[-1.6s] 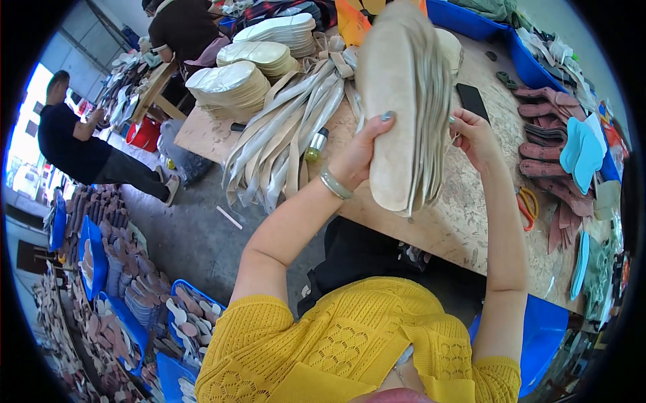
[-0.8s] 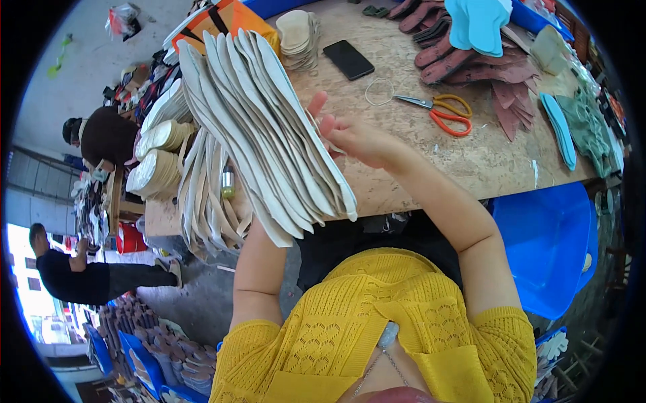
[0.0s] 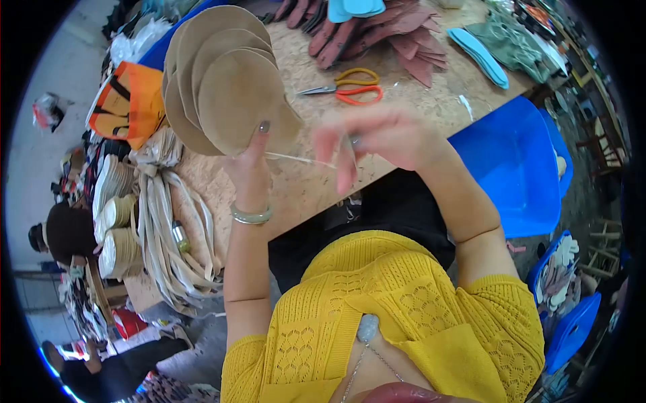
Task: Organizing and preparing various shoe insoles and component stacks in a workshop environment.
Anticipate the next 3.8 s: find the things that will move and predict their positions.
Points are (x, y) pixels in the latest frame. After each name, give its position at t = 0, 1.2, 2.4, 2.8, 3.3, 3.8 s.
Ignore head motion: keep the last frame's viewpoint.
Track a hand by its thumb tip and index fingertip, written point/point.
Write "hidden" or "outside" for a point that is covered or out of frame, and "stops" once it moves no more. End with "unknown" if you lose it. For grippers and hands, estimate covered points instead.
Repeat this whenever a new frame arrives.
beige insole stack: (230, 86) (283, 113) (586, 124) (555, 148) stops
white rubber band: (298, 159) (374, 110) hidden hidden hidden hidden
left hand: (263, 121)/(241, 106) (288, 108)/(320, 90) (458, 156)/(456, 133) (411, 178)/(418, 158) (310, 141)/(315, 125) (189, 98)/(189, 105)
right hand: (360, 155)/(309, 131) (394, 159)/(392, 133) (578, 114)/(577, 123) (500, 108)/(495, 102) (368, 94)/(353, 82) (251, 112)/(244, 108)

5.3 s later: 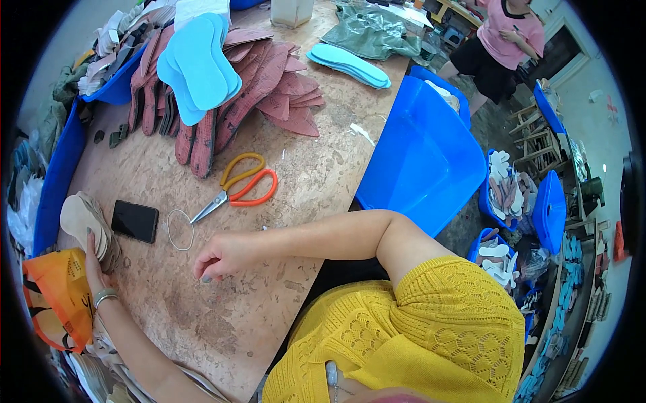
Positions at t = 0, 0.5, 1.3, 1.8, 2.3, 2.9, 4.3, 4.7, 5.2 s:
beige insole stack with red-printed underside: (89, 228) (88, 230) (70, 234) (211, 303) (221, 354) (224, 375) (177, 372) (143, 359) (148, 359)
white rubber band: (180, 230) (180, 230) (180, 230) (180, 230) (180, 230) (175, 230) (241, 356) outside (209, 346)
left hand: (90, 231)/(101, 234) (91, 234)/(101, 237) (87, 247)/(79, 251) (219, 353)/(231, 317) (254, 377)/(226, 345) outside/(209, 370) outside/(154, 365) (180, 365)/(151, 368) (173, 364)/(148, 362)
right hand: (209, 278)/(202, 279) (212, 286)/(205, 285) (216, 273)/(209, 274) (240, 269)/(184, 294) (242, 365)/(200, 316) (189, 236)/(187, 229) (307, 338)/(239, 344) outside (263, 335)/(206, 325)

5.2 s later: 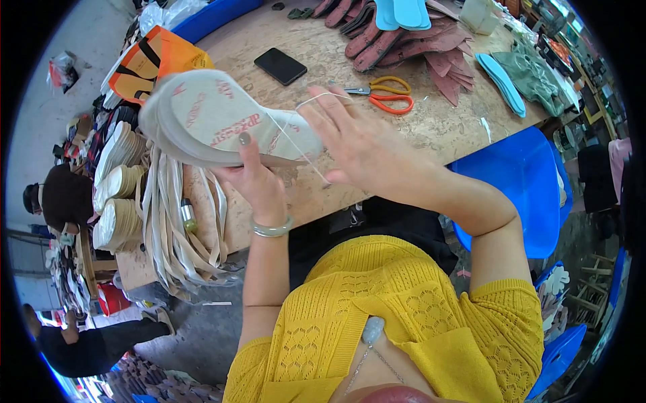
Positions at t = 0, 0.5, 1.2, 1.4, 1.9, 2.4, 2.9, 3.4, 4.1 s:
beige insole stack with red-printed underside: (224, 121) (267, 128) (285, 133) (271, 111) (317, 112) (312, 142) (436, 134) (578, 149) hidden
white rubber band: (295, 136) (328, 112) (326, 152) (334, 152) (334, 139) (346, 199) (443, 174) hidden hidden
left hand: (243, 135)/(214, 130) (235, 136)/(258, 111) (258, 147)/(273, 126) (282, 151)/(261, 127) (284, 120)/(303, 99) (300, 120)/(335, 114) (407, 162)/(396, 130) (389, 169)/(389, 144) (407, 176)/(405, 154)
right hand: (332, 174)/(312, 119) (318, 173)/(321, 117) (354, 163)/(334, 171) (353, 183)/(341, 184) (376, 132)/(343, 142) (380, 190)/(326, 198) (459, 209)/(411, 176) (578, 159)/(567, 149) (524, 112)/(524, 105)

